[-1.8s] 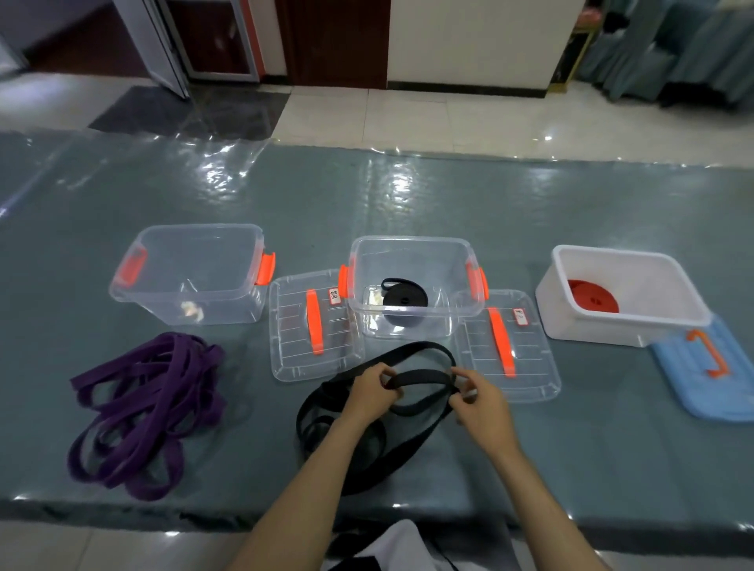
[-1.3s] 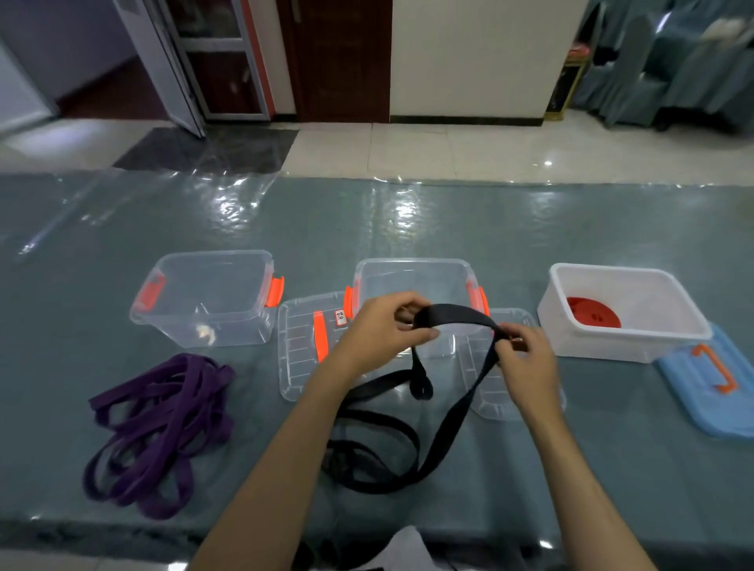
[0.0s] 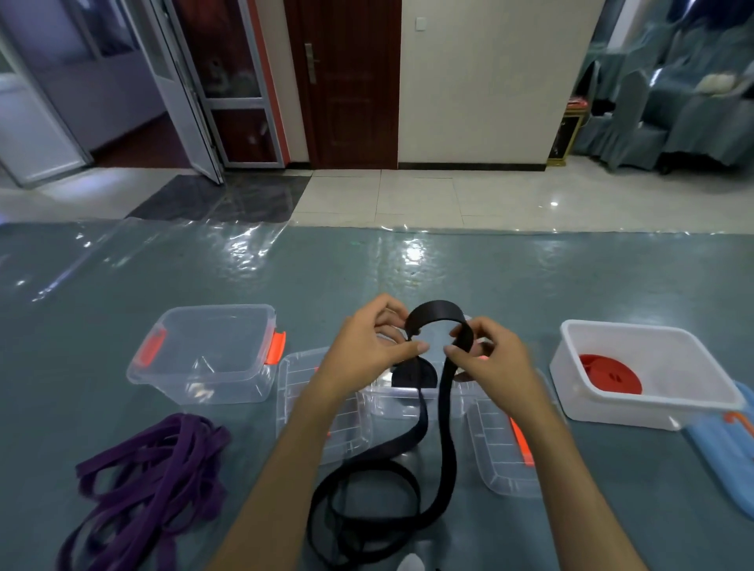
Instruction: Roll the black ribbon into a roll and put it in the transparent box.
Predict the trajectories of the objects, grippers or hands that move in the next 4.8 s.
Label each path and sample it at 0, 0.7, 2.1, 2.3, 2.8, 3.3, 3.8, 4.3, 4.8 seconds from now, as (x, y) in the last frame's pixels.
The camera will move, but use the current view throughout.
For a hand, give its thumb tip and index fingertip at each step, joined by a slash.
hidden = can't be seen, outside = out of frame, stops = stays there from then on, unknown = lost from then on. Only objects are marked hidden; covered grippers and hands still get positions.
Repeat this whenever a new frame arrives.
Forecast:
black ribbon: (419, 430) (426, 395) (426, 391) (423, 388) (418, 379) (400, 360) (411, 357) (407, 346) (419, 305)
left hand: (430, 345)/(409, 322) (437, 344)/(428, 330) (444, 336)/(436, 316) (440, 330)/(436, 306) (432, 324)/(437, 295) (414, 303)/(414, 288) (426, 315)/(423, 290) (426, 314)/(425, 289) (423, 309)/(415, 285)
right hand: (448, 347)/(455, 340) (434, 308)/(417, 319) (457, 309)/(448, 324) (453, 312)/(446, 327) (449, 312)/(446, 300) (424, 314)/(435, 307) (432, 316)/(435, 290) (449, 293)/(444, 280) (443, 297)/(449, 274)

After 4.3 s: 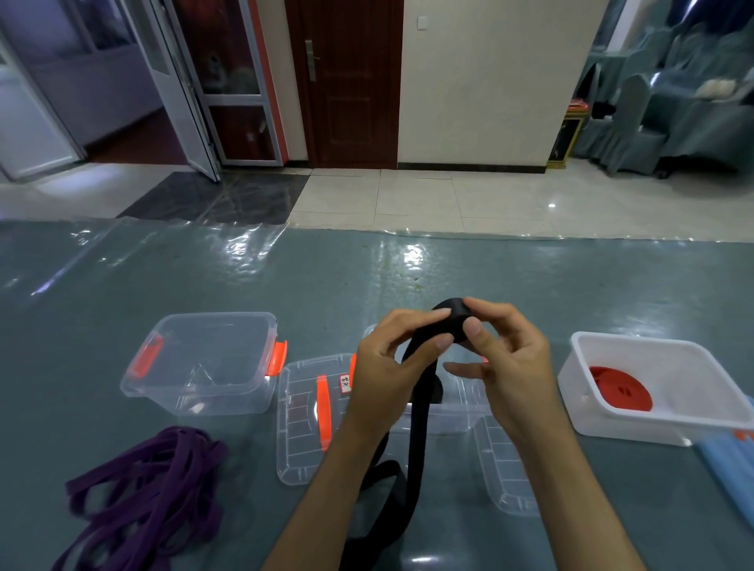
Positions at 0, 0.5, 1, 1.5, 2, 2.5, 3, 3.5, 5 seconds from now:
black ribbon: (424, 371) (437, 328) (448, 320) (446, 317) (448, 306) (461, 303) (457, 307) (447, 304) (463, 303)
left hand: (443, 336)/(442, 309) (441, 331)/(432, 305) (433, 319)/(429, 300) (441, 329)/(433, 306) (433, 311)/(433, 288) (452, 305)/(447, 271) (446, 301)/(442, 272) (429, 313)/(425, 281) (441, 315)/(439, 277)
right hand: (471, 316)/(463, 301) (464, 320)/(469, 296) (459, 327)/(464, 300) (457, 319)/(468, 295) (464, 307)/(467, 292) (479, 308)/(488, 301) (474, 310)/(486, 295) (459, 307)/(472, 276) (482, 309)/(492, 285)

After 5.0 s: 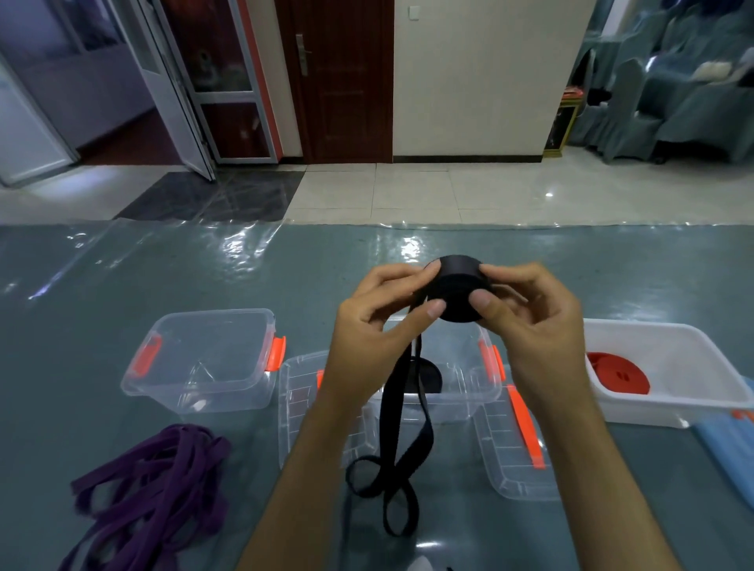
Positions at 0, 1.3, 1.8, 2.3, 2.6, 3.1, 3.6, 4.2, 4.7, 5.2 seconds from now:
black ribbon: (456, 290) (456, 303) (448, 320) (436, 320) (430, 315) (444, 326) (439, 330) (442, 323) (442, 331) (441, 339)
left hand: (434, 303)/(431, 265) (441, 315)/(431, 276) (436, 308)/(424, 273) (431, 315)/(411, 271) (428, 314)/(418, 288) (435, 332)/(423, 279) (430, 323)/(427, 301) (434, 309)/(430, 294) (437, 320)/(414, 281) (441, 327)/(421, 274)
right hand: (474, 295)/(484, 271) (477, 289)/(479, 276) (458, 323)/(492, 304) (446, 317)/(468, 288) (439, 315)/(456, 284) (460, 298)/(457, 283) (441, 323)/(449, 279) (450, 304)/(450, 284) (449, 324)/(459, 291) (445, 339)/(462, 300)

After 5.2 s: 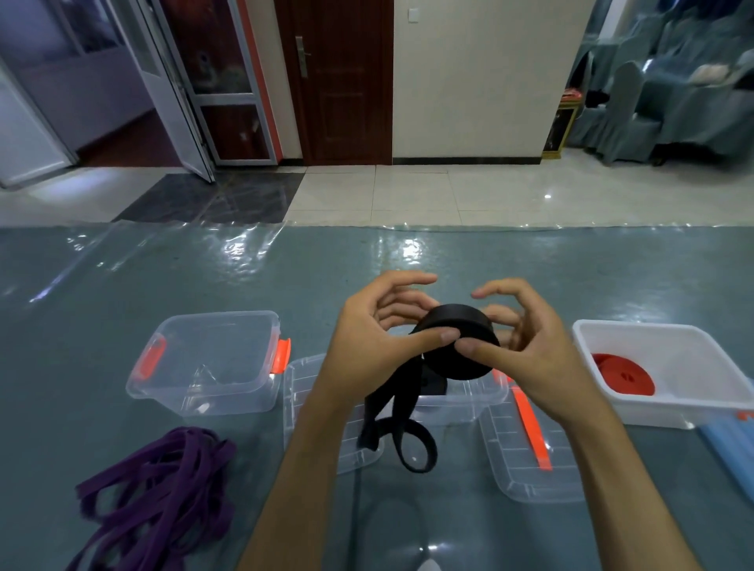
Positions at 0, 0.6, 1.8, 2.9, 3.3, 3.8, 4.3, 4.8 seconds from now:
black ribbon: (455, 341) (453, 330) (470, 311) (470, 319) (476, 317) (479, 318) (475, 342) (458, 410)
left hand: (455, 329)/(434, 276) (434, 345)/(424, 294) (368, 431)/(364, 432) (403, 481)/(397, 427) (401, 454)/(393, 428) (387, 443)/(380, 442) (379, 470)/(361, 454) (444, 421)/(434, 377)
right hand: (461, 341)/(475, 302) (463, 324)/(469, 292) (477, 303)/(493, 274) (483, 315)/(489, 285) (489, 312)/(497, 282) (485, 311)/(496, 281) (484, 347)/(489, 312) (460, 424)/(465, 365)

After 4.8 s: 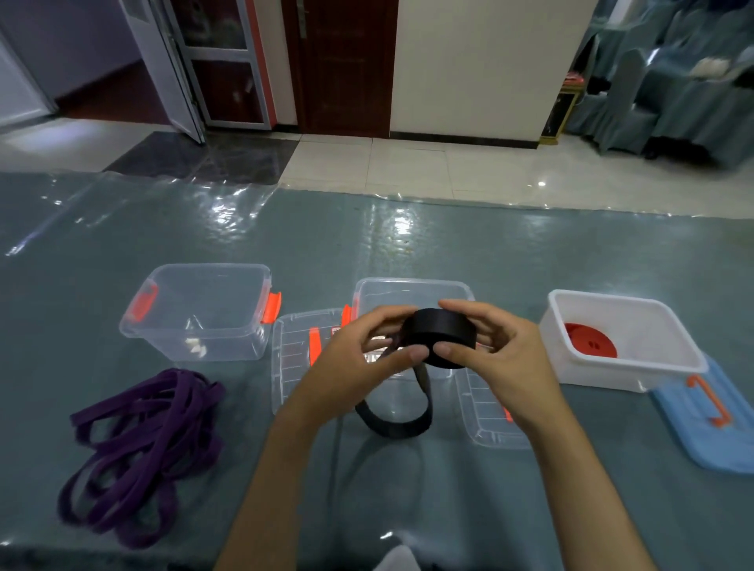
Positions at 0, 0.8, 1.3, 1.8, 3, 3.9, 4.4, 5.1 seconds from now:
black ribbon: (436, 339) (430, 346) (443, 328) (424, 308) (420, 295) (419, 293) (429, 301) (446, 296)
left hand: (423, 347)/(417, 314) (427, 344)/(410, 304) (426, 324)/(431, 285) (418, 280)/(413, 259) (414, 280)/(405, 262) (407, 283)/(400, 257) (406, 288)/(398, 270) (418, 284)/(402, 282)
right hand: (436, 348)/(445, 299) (451, 339)/(451, 308) (445, 328)/(469, 299) (433, 307)/(457, 284) (425, 294)/(455, 273) (427, 297)/(449, 270) (431, 303)/(448, 260) (445, 291)/(460, 260)

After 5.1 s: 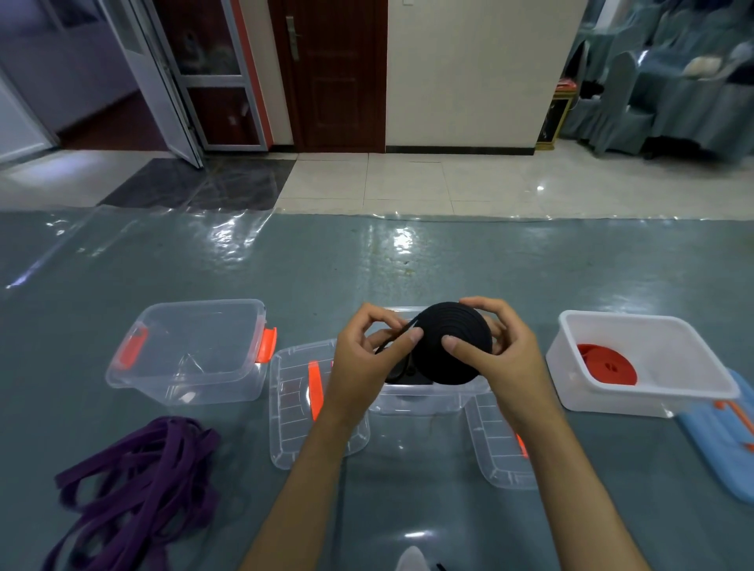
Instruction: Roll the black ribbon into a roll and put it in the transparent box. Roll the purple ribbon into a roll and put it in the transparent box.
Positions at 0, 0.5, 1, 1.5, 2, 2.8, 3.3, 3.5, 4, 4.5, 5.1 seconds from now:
black ribbon: (449, 343) (463, 339) (439, 335) (421, 349) (409, 366) stops
purple ribbon: (145, 491) (145, 491) (145, 491) (145, 491) (145, 491) (145, 491) (145, 491) (145, 491) (169, 496) (154, 502) (134, 489)
left hand: (417, 331)/(400, 327) (425, 338)/(414, 325) (418, 344)/(405, 328) (408, 345)/(401, 333) (396, 360)/(394, 350) (394, 389)/(397, 383) (319, 513)/(320, 508) (262, 492)/(271, 478) (154, 498)/(138, 489) (120, 457)/(130, 442) (99, 368)/(85, 384)
right hand: (447, 338)/(463, 302) (460, 331)/(487, 313) (464, 320)/(472, 323) (443, 354)/(444, 347) (423, 372)/(424, 374) (461, 405)/(455, 395) (418, 482)/(415, 477) (375, 496)/(376, 495) (214, 488)/(218, 478) (94, 553)/(109, 512) (111, 384)/(143, 358)

